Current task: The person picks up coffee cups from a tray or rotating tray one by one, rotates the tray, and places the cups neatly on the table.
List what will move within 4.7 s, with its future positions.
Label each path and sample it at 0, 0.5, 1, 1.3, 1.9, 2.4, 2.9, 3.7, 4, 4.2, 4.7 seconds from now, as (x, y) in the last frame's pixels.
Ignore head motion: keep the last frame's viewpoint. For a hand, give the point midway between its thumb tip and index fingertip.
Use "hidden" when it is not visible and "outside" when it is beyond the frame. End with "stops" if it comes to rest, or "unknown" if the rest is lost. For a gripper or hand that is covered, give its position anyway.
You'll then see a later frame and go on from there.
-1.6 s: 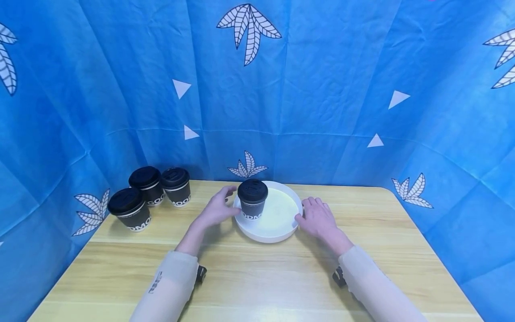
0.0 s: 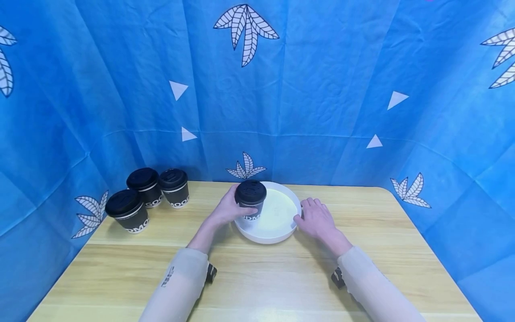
black paper coffee cup with lid: (251, 200) (249, 200) (247, 196) (243, 195) (233, 194) (216, 197) (200, 201) (174, 207) (168, 209) (166, 210) (163, 212)
left hand: (246, 198) (246, 198) (243, 195) (239, 193) (228, 192) (212, 194) (193, 198) (169, 206) (163, 208) (160, 209) (157, 209)

